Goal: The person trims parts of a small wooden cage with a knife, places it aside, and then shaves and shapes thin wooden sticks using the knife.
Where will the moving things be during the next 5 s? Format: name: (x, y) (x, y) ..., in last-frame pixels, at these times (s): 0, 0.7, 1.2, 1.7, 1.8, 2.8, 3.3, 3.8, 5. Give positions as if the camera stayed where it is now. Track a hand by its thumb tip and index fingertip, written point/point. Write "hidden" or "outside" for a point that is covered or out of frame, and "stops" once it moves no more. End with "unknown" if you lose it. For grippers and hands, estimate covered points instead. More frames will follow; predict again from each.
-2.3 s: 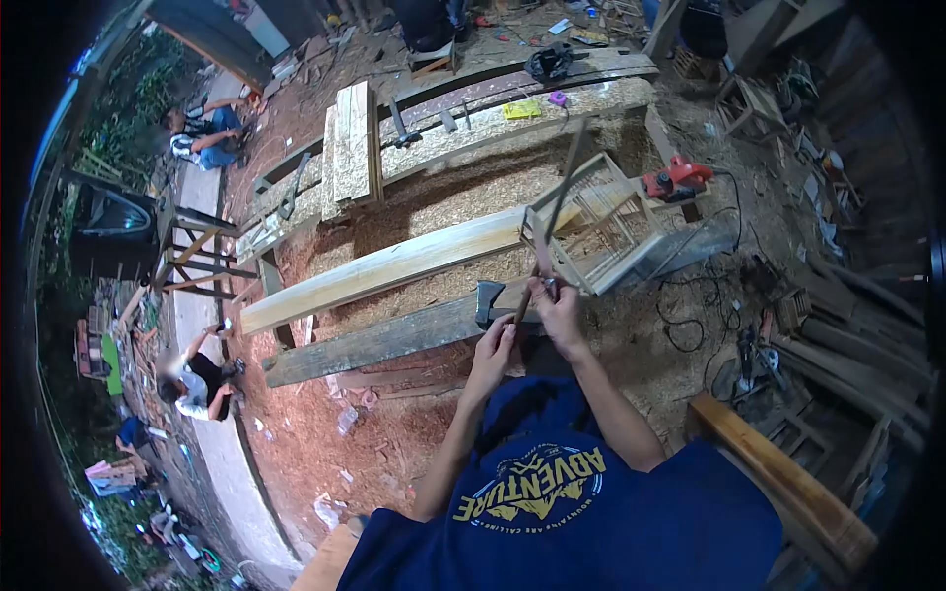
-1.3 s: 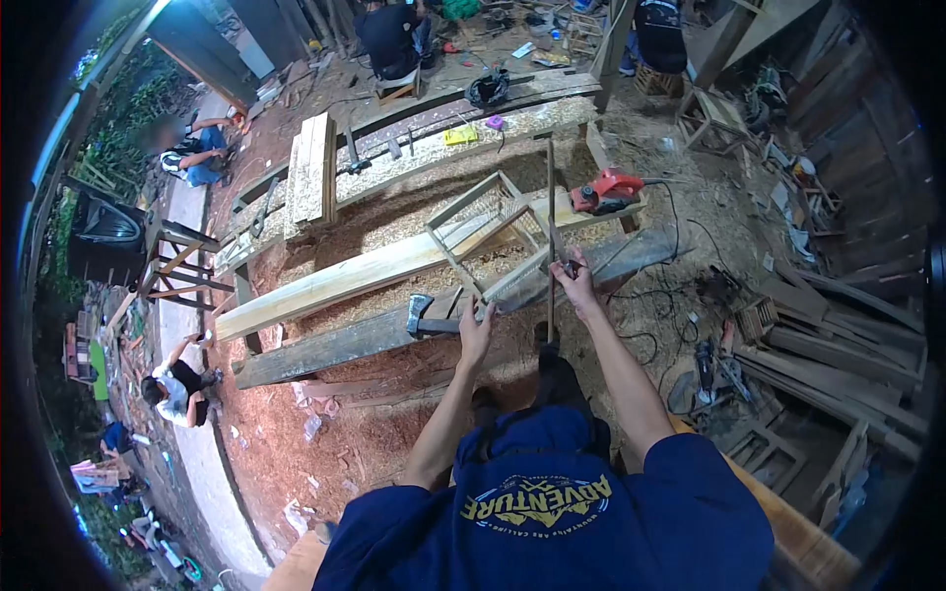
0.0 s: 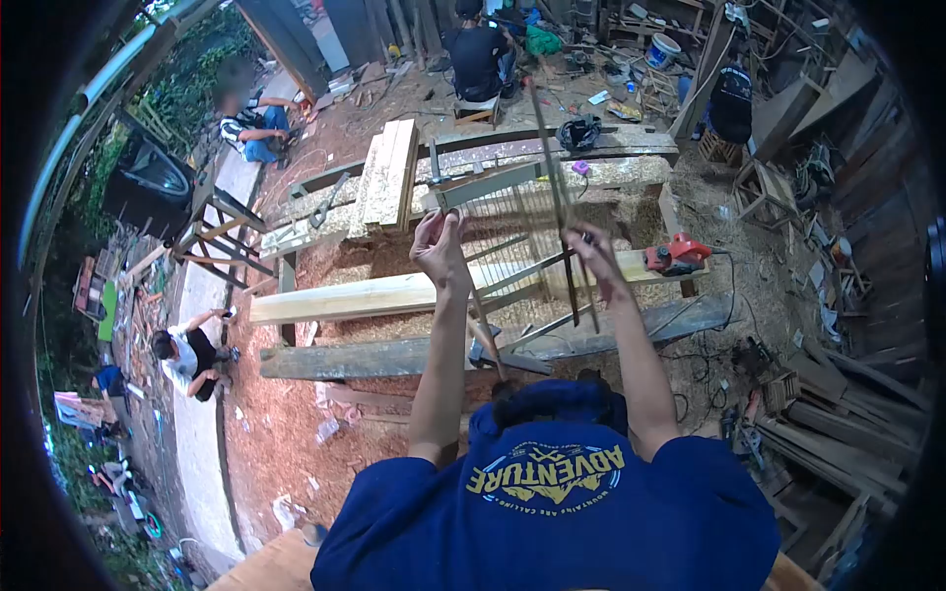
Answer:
small wooden cage: (500, 259) (508, 282) (493, 285) (479, 304) (473, 310) (506, 309) (517, 314) (467, 287) (436, 304)
knife with dark handle: (573, 225) (571, 240) (595, 235) (528, 269) (521, 274) (562, 258) (591, 254) (530, 286) (490, 320)
long flat wooden stick: (562, 210) (560, 239) (574, 223) (516, 254) (512, 260) (542, 265) (577, 264) (513, 277) (471, 307)
left hand: (451, 214)/(443, 207) (453, 243)/(452, 239) (510, 234)/(508, 234) (498, 251)/(494, 252) (494, 255)/(491, 256) (453, 280)/(437, 278) (459, 286)/(464, 298) (416, 274)/(428, 284) (383, 287)/(393, 295)
right hand: (564, 232)/(562, 236) (566, 256)/(561, 259) (571, 247)/(571, 246) (516, 277)/(521, 285) (506, 283)/(515, 291) (542, 273)/(542, 279) (576, 267)/(574, 278) (521, 300)/(522, 311) (493, 340)/(494, 334)

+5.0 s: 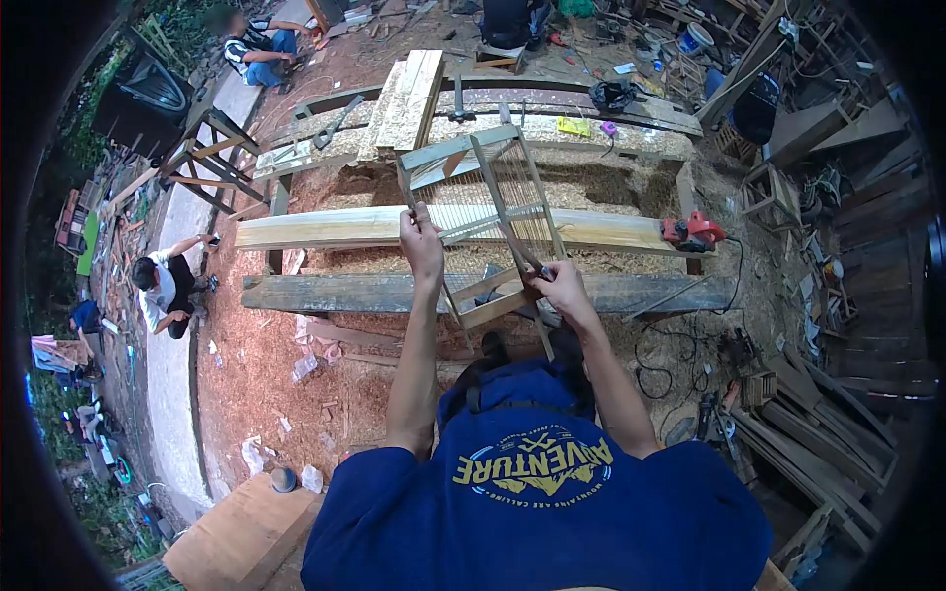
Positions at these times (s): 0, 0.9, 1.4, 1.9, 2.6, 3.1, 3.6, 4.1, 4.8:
small wooden cage: (482, 229) (474, 223) (468, 223) (469, 225) (460, 231) (536, 215) (623, 199) (631, 207) (620, 254)
knife with dark handle: (529, 257) (522, 251) (522, 256) (526, 258) (556, 237) (639, 194) (706, 190) (704, 213) (694, 282)
long flat wooden stick: (510, 241) (503, 237) (503, 237) (502, 239) (517, 220) (614, 178) (686, 171) (682, 195) (666, 264)
left hand: (421, 204)/(427, 216) (409, 201)/(419, 213) (405, 201)/(416, 214) (406, 206)/(415, 217) (425, 214)/(423, 225) (509, 207)/(507, 213) (611, 190)/(610, 192) (617, 221)/(609, 204) (594, 302)/(597, 288)
right hand: (530, 279)/(530, 273) (522, 271)/(524, 267) (521, 270)/(527, 263) (521, 276)/(526, 268) (529, 263)/(540, 257) (613, 211)/(619, 209) (685, 203)/(690, 202) (688, 227)/(689, 230) (673, 304)/(682, 299)

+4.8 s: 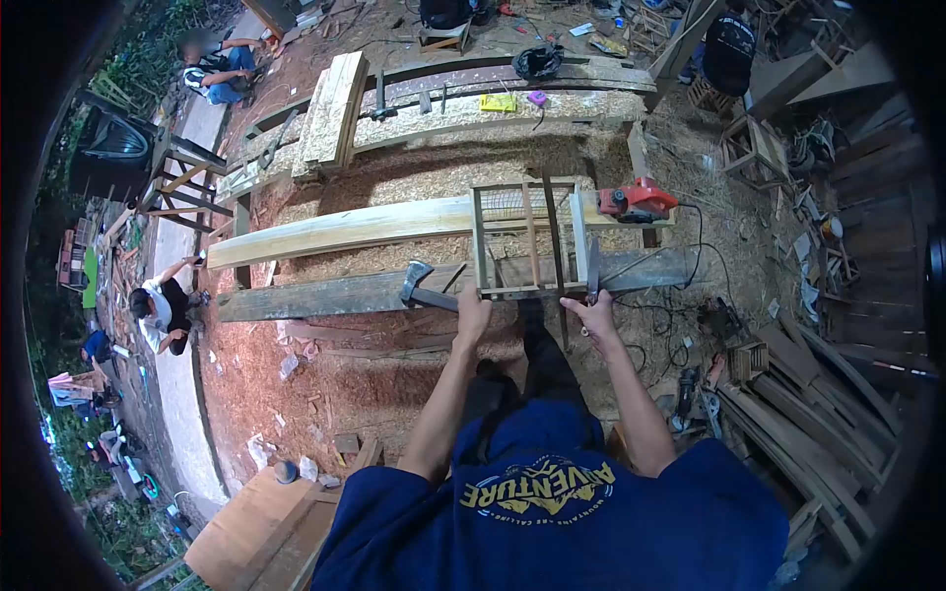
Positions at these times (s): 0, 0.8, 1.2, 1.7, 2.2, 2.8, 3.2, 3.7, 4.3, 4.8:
knife with dark handle: (594, 272) (511, 338) (405, 279) (374, 231) (303, 270) (261, 312) (259, 327) (262, 326) (252, 322) (247, 320)
long flat wooden stick: (556, 254) (434, 284) (358, 240) (346, 208) (298, 210) (254, 241) (235, 269) (253, 269) (225, 289) (218, 286)
left hand: (483, 300)/(487, 284) (449, 381)/(459, 363) (373, 340)/(383, 333) (357, 265)/(367, 271) (304, 268)/(316, 275) (255, 310)/(259, 316) (240, 339)/(243, 332) (259, 338)/(258, 330) (237, 338)/(238, 329) (231, 332)/(229, 331)
right hand: (564, 300)/(581, 292) (458, 380)/(487, 328) (375, 341)/(391, 283) (366, 253)/(374, 244) (314, 276)/(328, 266) (261, 317)/(278, 306) (256, 334)/(277, 324) (260, 332)/(283, 323) (254, 329)/(271, 319) (256, 327)/(263, 316)

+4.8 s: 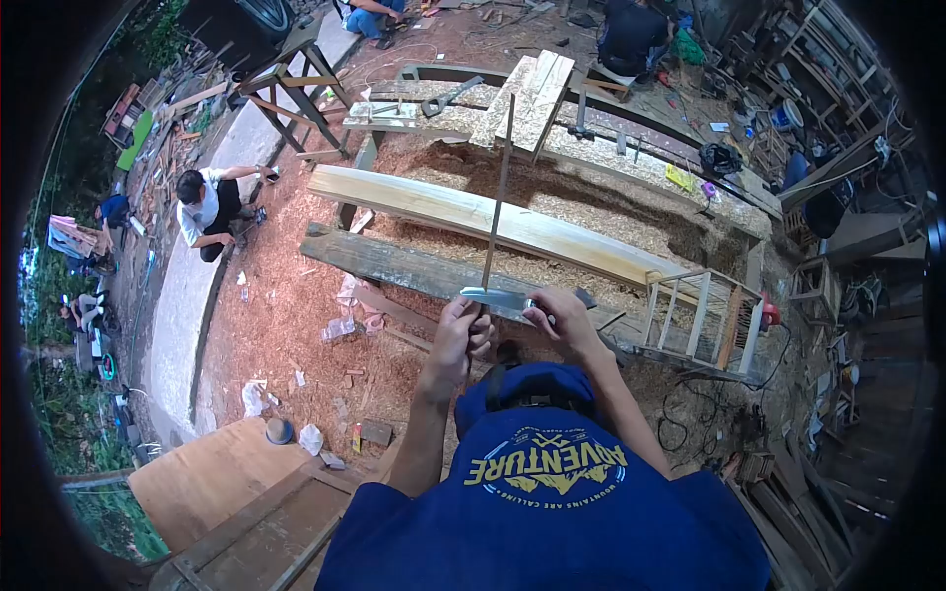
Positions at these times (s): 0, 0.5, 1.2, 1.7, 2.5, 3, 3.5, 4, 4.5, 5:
knife with dark handle: (504, 298) (506, 293) (578, 228) (545, 254) (534, 272) (511, 248) (499, 267) (587, 179) (588, 225) (659, 235)
long flat wooden stick: (492, 236) (490, 253) (500, 226) (504, 222) (530, 240) (516, 249) (508, 252) (473, 282) (543, 253) (550, 248)
thin wooden sliver: hidden hidden hidden hidden hidden hidden hidden (512, 232) (560, 255) (638, 242)
left hand: (481, 305)/(484, 304) (483, 298)/(486, 302) (492, 267)/(495, 284) (497, 259)/(502, 275) (513, 281)/(514, 294) (491, 278)/(509, 285) (490, 282)/(492, 303) (459, 310)/(462, 328) (536, 287)/(540, 302) (557, 278)/(563, 277)
right hand: (524, 314)/(533, 303) (521, 304)/(534, 295) (589, 246)/(596, 254) (558, 271)/(569, 269) (546, 285)/(558, 278) (529, 263)/(545, 250) (520, 277)/(536, 259) (599, 198)/(607, 200) (563, 253)/(558, 255) (636, 251)/(629, 259)

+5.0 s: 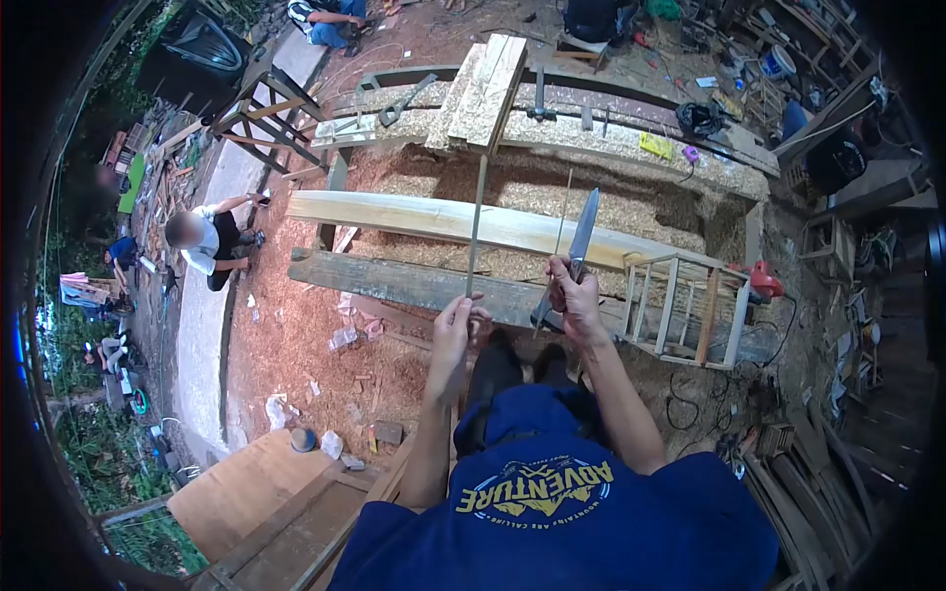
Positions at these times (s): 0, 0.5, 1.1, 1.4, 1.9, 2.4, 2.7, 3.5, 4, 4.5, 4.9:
knife with dark handle: (582, 236) (543, 227) (480, 223) (482, 207) (559, 185) (650, 278) (639, 344) (631, 357) (624, 355) (618, 358) (609, 345)
long flat wooden stick: (473, 263) (457, 248) (461, 234) (462, 251) stops
thin wooden sliver: (557, 248) (519, 243) (467, 235) (469, 219) (542, 194) (657, 249) (684, 284) (679, 296) (670, 294) (663, 286) (635, 271)
left hand: (468, 300)/(481, 295) (458, 248)/(463, 256) (457, 249)/(452, 249) (454, 242)/(465, 246) (529, 242)/(539, 249) (629, 315)/(632, 306) (648, 342)/(657, 319) (634, 351)/(643, 337) (624, 349)/(633, 329) (609, 356)/(619, 337) (590, 357)/(598, 327)
right hand: (554, 260)/(550, 268) (518, 243)/(520, 248) (465, 237)/(467, 242) (463, 226)/(467, 229) (539, 216)/(537, 219) (658, 303)/(644, 300) (661, 359)/(668, 337) (653, 370)/(669, 348) (644, 372)/(661, 348) (635, 372)/(652, 346) (626, 362)/(648, 337)

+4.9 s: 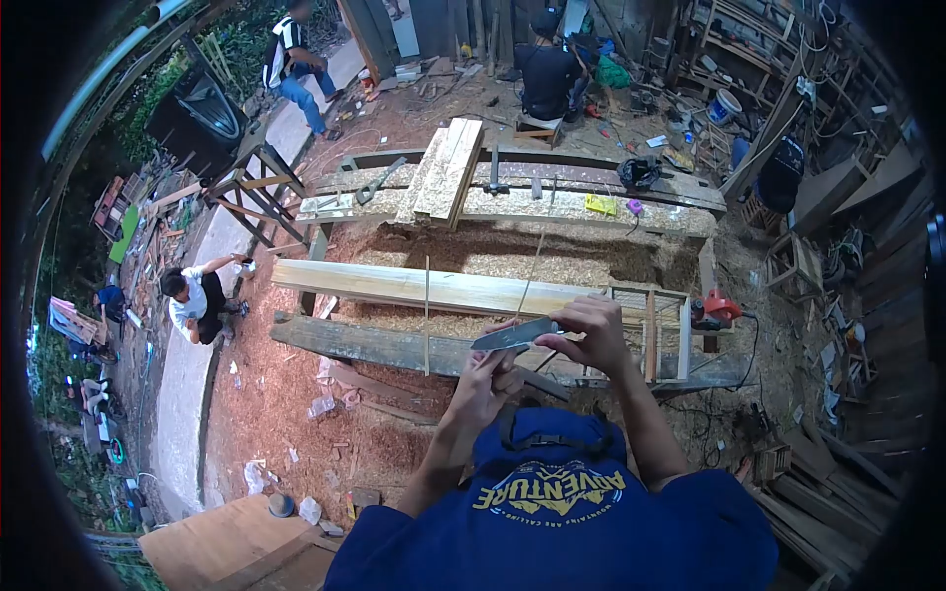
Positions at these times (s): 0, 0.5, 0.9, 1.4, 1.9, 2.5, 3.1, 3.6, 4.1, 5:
knife with dark handle: (520, 332) (583, 271) (580, 272) (545, 298) (535, 314) (549, 304) (575, 290) (552, 300) (551, 292) (583, 271)
thin wooden sliver: (532, 269) (541, 293) (548, 292) (546, 296) (542, 311) (544, 299) (517, 304) (521, 276) (523, 274) (531, 301)
left hand: (504, 341)/(511, 320) (513, 347)/(521, 333) (516, 354)/(527, 330) (505, 362)/(521, 342) (491, 365)/(506, 349) (507, 346)/(514, 331) (432, 304)/(457, 289) (526, 304)/(533, 303) (518, 309)/(523, 294) (521, 333)/(528, 327)
right hand: (537, 345)/(555, 324) (593, 286)/(610, 278) (585, 287)/(599, 285) (559, 310)/(576, 297) (550, 322)/(569, 315) (551, 312)/(555, 287) (560, 313)/(560, 312) (538, 327)/(531, 338) (561, 309)/(548, 300) (555, 297)/(554, 304)

